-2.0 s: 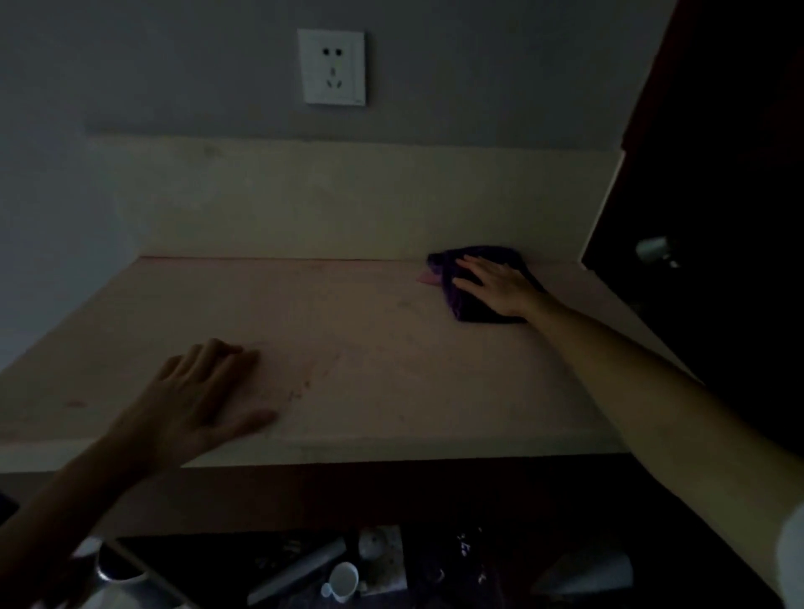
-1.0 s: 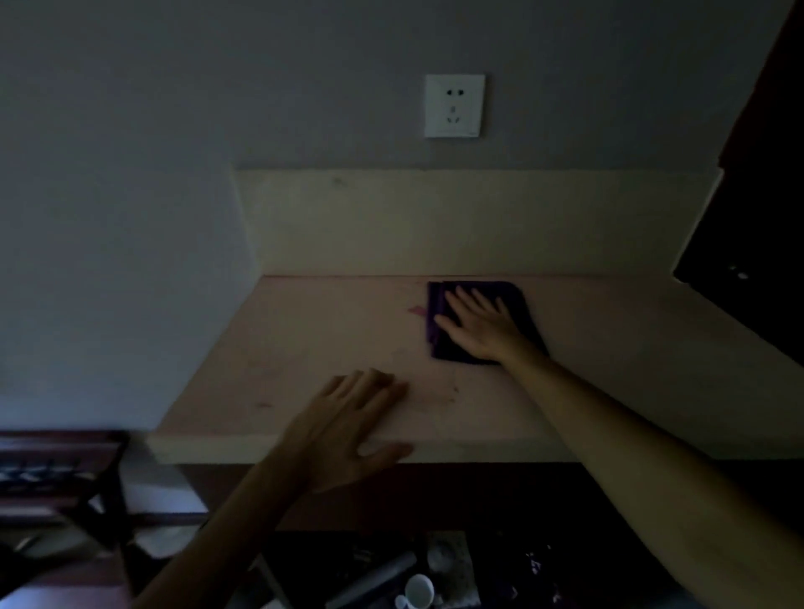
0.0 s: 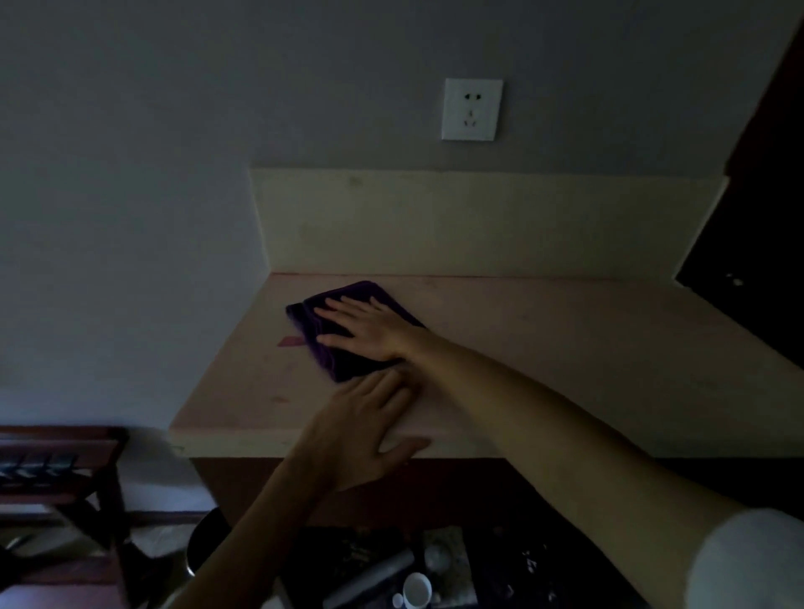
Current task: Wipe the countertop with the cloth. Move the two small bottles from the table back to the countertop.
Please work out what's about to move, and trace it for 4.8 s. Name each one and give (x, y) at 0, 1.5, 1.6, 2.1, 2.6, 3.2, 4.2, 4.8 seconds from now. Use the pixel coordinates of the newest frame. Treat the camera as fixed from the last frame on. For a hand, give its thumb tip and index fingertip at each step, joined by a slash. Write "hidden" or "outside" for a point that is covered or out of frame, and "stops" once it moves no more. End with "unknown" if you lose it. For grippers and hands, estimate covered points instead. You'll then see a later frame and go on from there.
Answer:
purple cloth: (352, 329) (607, 374) (523, 372) (229, 399) (446, 364) (730, 370) (770, 394) hidden
left hand: (417, 439)/(405, 394) (428, 432)/(411, 396) (390, 427)/(379, 394) (163, 365)/(180, 353) (385, 403)/(376, 383) (610, 437)/(566, 397) outside outside
right hand: (323, 339)/(321, 308) (563, 368)/(560, 332) (480, 370)/(481, 332) (163, 412)/(181, 364) (414, 365)/(420, 326) (692, 366)/(683, 333) outside outside

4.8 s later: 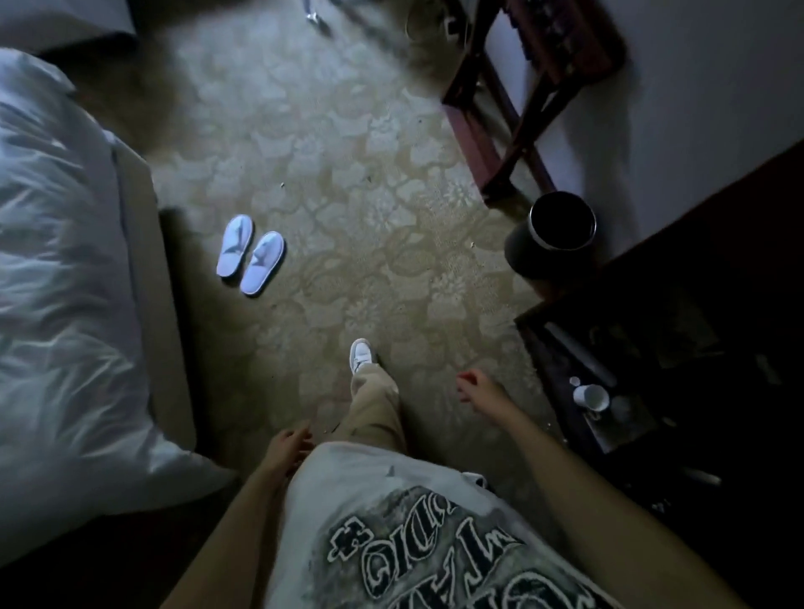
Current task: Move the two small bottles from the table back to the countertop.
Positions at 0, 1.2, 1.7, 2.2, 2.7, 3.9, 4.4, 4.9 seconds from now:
left hand: (310, 432)/(314, 446) (193, 84)/(199, 96) outside outside outside outside outside outside
right hand: (458, 381)/(458, 379) (290, 0)/(292, 11) outside outside outside outside outside outside

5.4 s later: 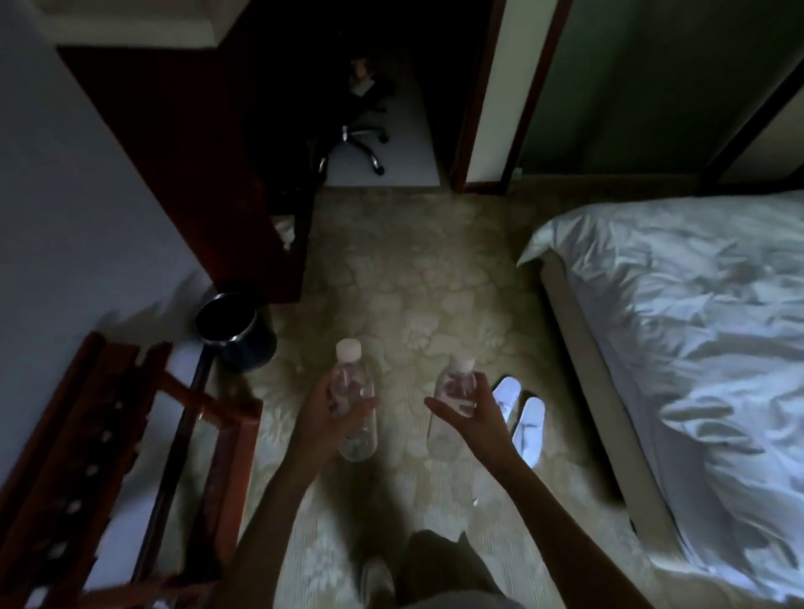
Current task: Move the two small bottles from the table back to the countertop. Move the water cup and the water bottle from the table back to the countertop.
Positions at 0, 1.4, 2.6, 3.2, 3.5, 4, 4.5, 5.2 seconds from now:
small white-capped bottle: (353, 402) outside outside outside outside outside hidden hidden
small white-capped bottle: (451, 407) outside outside outside outside outside hidden hidden
left hand: (380, 399)/(357, 380) outside outside outside outside outside (331, 78)/(335, 78) (411, 151)/(411, 146)
right hand: (426, 404)/(450, 380) outside outside outside outside outside (316, 65)/(313, 63) (332, 152)/(331, 150)

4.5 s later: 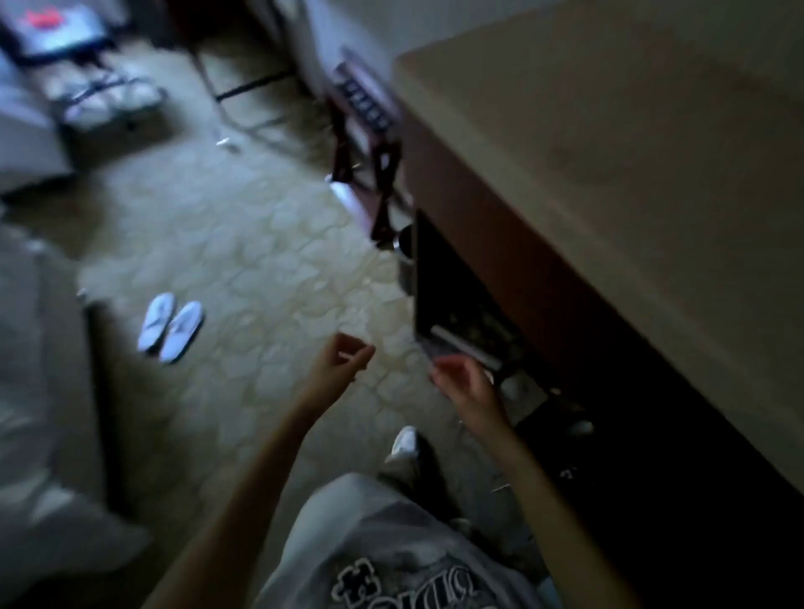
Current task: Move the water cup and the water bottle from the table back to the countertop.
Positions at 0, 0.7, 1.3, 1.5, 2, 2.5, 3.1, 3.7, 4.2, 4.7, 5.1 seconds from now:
left hand: (371, 349)/(363, 352) (247, 433)/(242, 431) (187, 251)/(190, 257) (172, 240)/(174, 245) (121, 140)/(117, 135) (94, 79)/(95, 82) (84, 27)/(79, 23) outside outside outside unknown
right hand: (434, 381)/(436, 373) (381, 359)/(381, 356) (326, 230)/(325, 232) (276, 167)/(279, 171) (240, 119)/(240, 121) (187, 62)/(187, 61) (172, 23)/(174, 26) outside outside outside outside

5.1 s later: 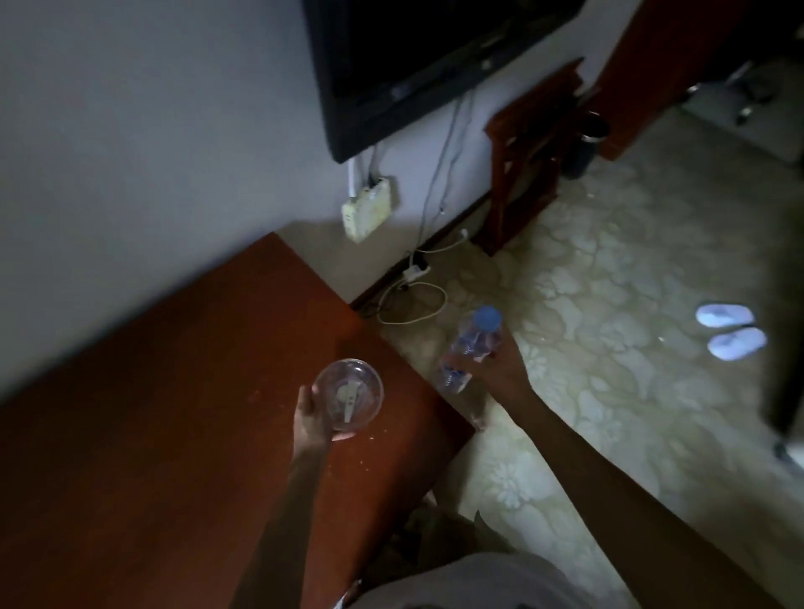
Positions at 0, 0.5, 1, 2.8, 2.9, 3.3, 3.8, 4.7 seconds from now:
blue-capped water bottle: (470, 350) (715, 392) outside outside outside outside outside outside
clear water cup: (420, 397) (588, 363) (778, 295) hidden outside outside outside outside
right hand: (444, 374)/(463, 350) (707, 382)/(734, 374) outside outside outside outside outside outside

